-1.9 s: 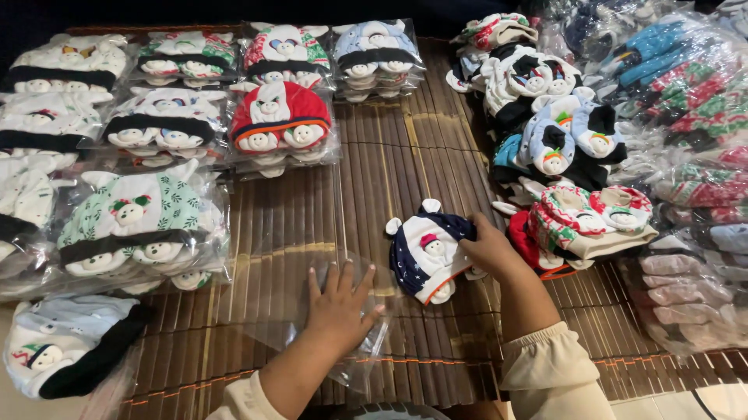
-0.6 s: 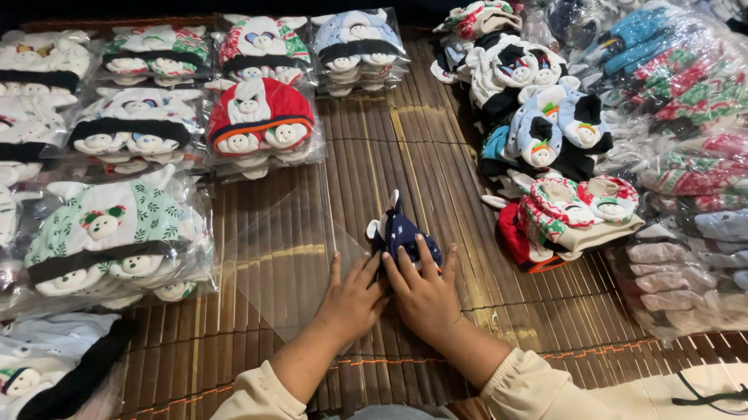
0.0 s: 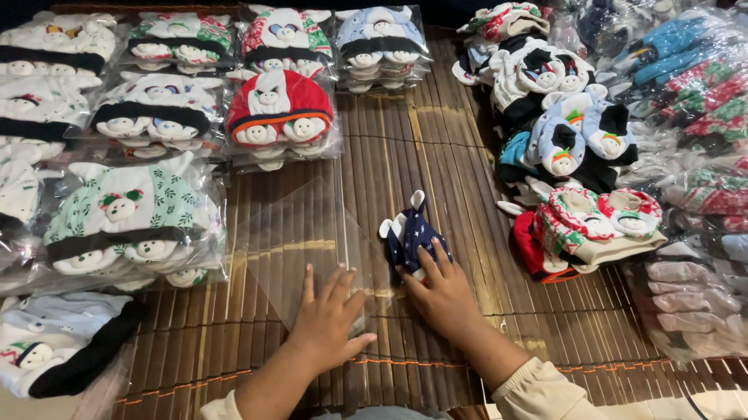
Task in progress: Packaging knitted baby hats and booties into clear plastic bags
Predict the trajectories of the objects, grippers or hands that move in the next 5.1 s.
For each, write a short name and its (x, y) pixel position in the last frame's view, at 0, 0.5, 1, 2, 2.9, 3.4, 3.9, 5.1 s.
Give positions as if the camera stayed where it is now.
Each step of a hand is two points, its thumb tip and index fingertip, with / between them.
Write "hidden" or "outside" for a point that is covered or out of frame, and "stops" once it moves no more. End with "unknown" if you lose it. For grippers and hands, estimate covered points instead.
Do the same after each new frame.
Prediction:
navy and white baby hat with booties: (415, 239) (412, 242) (418, 243) (388, 299) (392, 278) (383, 271) (379, 275) (377, 251)
clear plastic bag: (306, 257) (297, 239) (306, 233) (308, 234) (297, 238) (319, 238) (315, 240) (344, 238)
left hand: (373, 336)/(361, 294) (333, 306)/(332, 293) (325, 305)/(334, 282) (337, 299)/(346, 271) (345, 292)/(356, 267) (368, 301)/(374, 268) (379, 302)/(382, 262) (395, 305)/(398, 263)
right hand: (410, 287)/(402, 267) (418, 304)/(404, 275) (427, 308)/(415, 273) (427, 332)/(398, 313) (407, 318)/(406, 274) (399, 311)/(416, 274) (413, 318)/(418, 274) (409, 298)/(414, 266)

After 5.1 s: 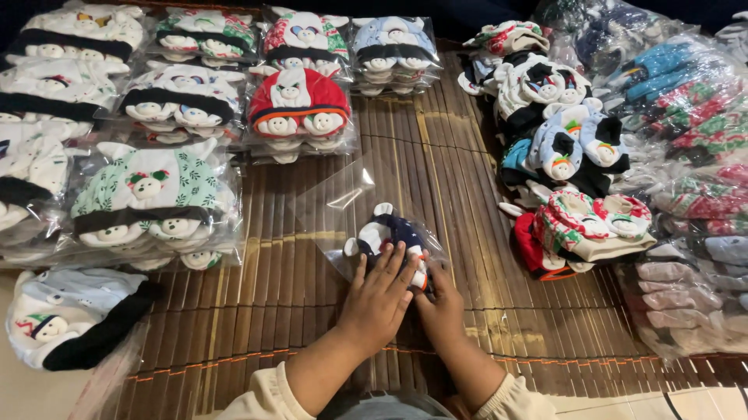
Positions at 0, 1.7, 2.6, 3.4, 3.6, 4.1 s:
navy and white baby hat with booties: (392, 245) (380, 217) (391, 224) (387, 220) (387, 220) (392, 216)
clear plastic bag: (363, 230) (387, 228) (399, 238) stops
left hand: (410, 295)/(415, 255) (423, 298)/(429, 258) (422, 311)/(443, 281) (421, 315)/(444, 289) (419, 316)/(443, 289) (380, 291)/(383, 252)
right hand: (418, 293)/(425, 262) (391, 260)/(402, 233) (385, 290)/(384, 256) (372, 269)/(366, 243) (374, 287)/(368, 254) (430, 330)/(412, 296)

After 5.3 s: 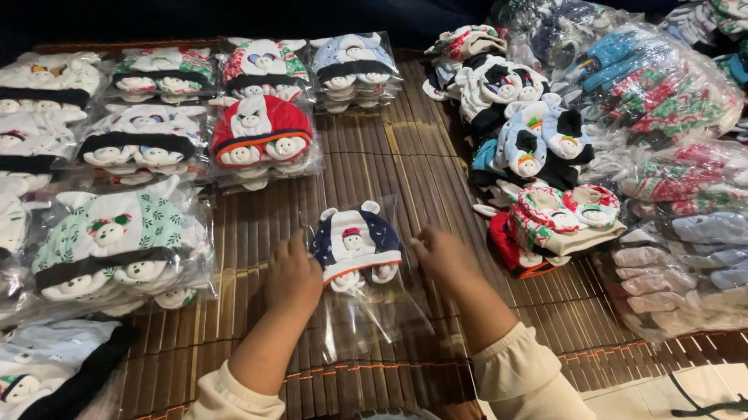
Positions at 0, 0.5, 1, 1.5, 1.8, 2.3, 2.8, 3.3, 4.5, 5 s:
left hand: (311, 261)/(303, 235) (347, 251)/(345, 215) (348, 256)/(346, 218) (349, 249)/(348, 215) (343, 283)/(339, 239) (337, 293)/(336, 253) (335, 285)/(336, 250) (346, 249)/(338, 213) (347, 247)/(340, 214) (305, 281)/(299, 287)
right hand: (410, 249)/(417, 246) (353, 242)/(351, 216) (354, 245)/(352, 219) (355, 243)/(355, 215) (385, 281)/(378, 238) (386, 282)/(378, 252) (384, 275)/(376, 250) (365, 244)/(361, 214) (355, 244)/(355, 211) (416, 264)/(418, 263)

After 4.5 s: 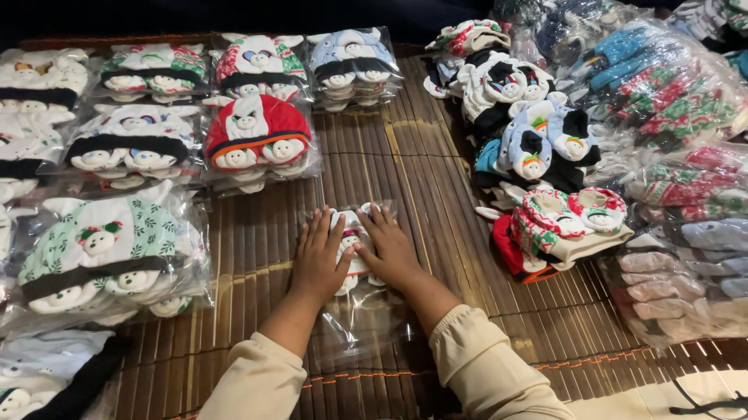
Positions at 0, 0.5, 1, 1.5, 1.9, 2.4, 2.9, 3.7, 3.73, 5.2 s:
clear plastic bag: (359, 275) (364, 279) (364, 276) (361, 281) (363, 280) (363, 278) (360, 276) (358, 266) (358, 265) (351, 247)
left hand: (350, 250)/(343, 217) (307, 283)/(301, 290) (308, 285)/(305, 289) (312, 300)/(313, 299) (314, 301)/(314, 300) (313, 298)/(314, 296) (311, 294)/(315, 292) (306, 286)/(312, 284) (306, 285)/(312, 283) (312, 297)/(309, 288)
right hand: (358, 247)/(358, 213) (420, 266)/(421, 265) (418, 274)/(419, 271) (415, 283)/(417, 286) (416, 285)/(415, 285) (418, 285)/(416, 282) (416, 279)/(417, 277) (418, 273)/(419, 272) (418, 272)/(419, 271) (406, 267)/(409, 271)

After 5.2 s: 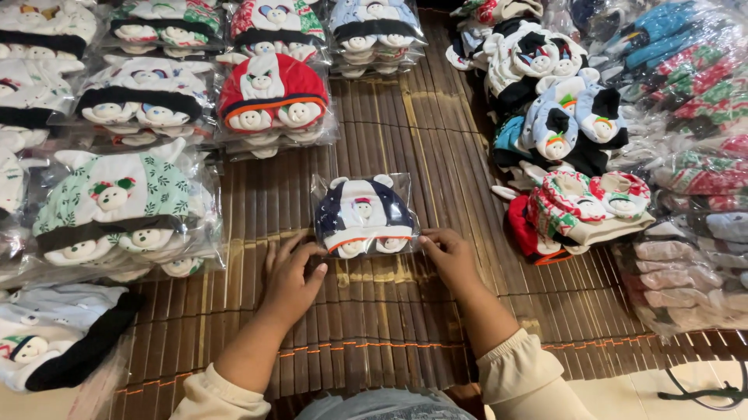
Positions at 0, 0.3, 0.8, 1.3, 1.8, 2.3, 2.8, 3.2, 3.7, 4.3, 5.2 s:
left hand: (324, 264)/(321, 254) (316, 251)/(311, 251) (311, 253)/(306, 255) (316, 234)/(311, 238) (314, 233)/(306, 220) (361, 217)/(360, 185) (358, 218)/(357, 186) (356, 218)/(356, 187) (356, 217)/(355, 187) (358, 216)/(355, 187) (345, 204)/(331, 179)
right hand: (419, 240)/(421, 244) (417, 243)/(421, 245) (421, 250)/(426, 252) (418, 228)/(425, 233) (418, 218)/(426, 216) (369, 213)/(372, 189) (365, 214)/(367, 190) (365, 212)/(365, 189) (365, 212)/(366, 190) (365, 211)/(366, 190) (391, 190)/(394, 171)

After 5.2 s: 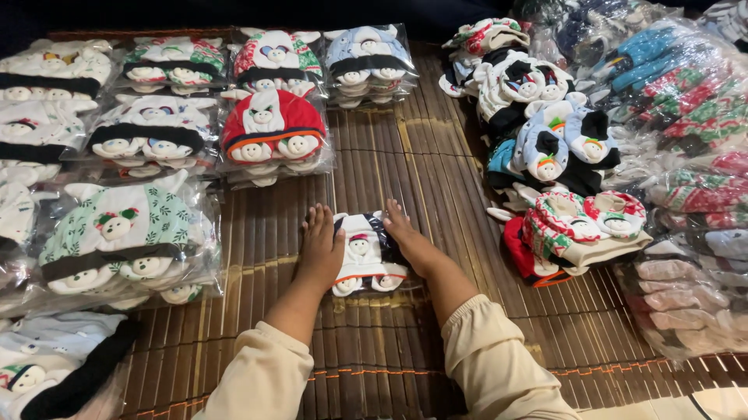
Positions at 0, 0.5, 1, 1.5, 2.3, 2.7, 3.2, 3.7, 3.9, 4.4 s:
navy and white baby hat with booties: (365, 252) (365, 252) (365, 252) (365, 252) (362, 258) (356, 261) (369, 280) (375, 260) (387, 266) (400, 224)
clear plastic bag: (365, 252) (365, 252) (365, 252) (365, 252) (366, 258) (360, 261) (372, 280) (376, 258) (389, 265) (403, 223)
left hand: (342, 232)/(329, 208) (356, 236)/(353, 211) (374, 255)/(357, 222) (372, 252)/(349, 217) (299, 250)/(310, 256) (297, 276)/(320, 297) (331, 275)/(335, 277) (333, 267)/(332, 265) (343, 269)/(342, 266) (336, 245)/(334, 236)
right hand: (386, 218)/(388, 199) (378, 234)/(370, 210) (358, 253)/(362, 223) (360, 251)/(365, 224) (365, 323)/(350, 266) (369, 306)/(354, 265) (382, 337)/(361, 300) (433, 278)/(447, 259) (447, 266)/(425, 269) (442, 232)/(443, 224)

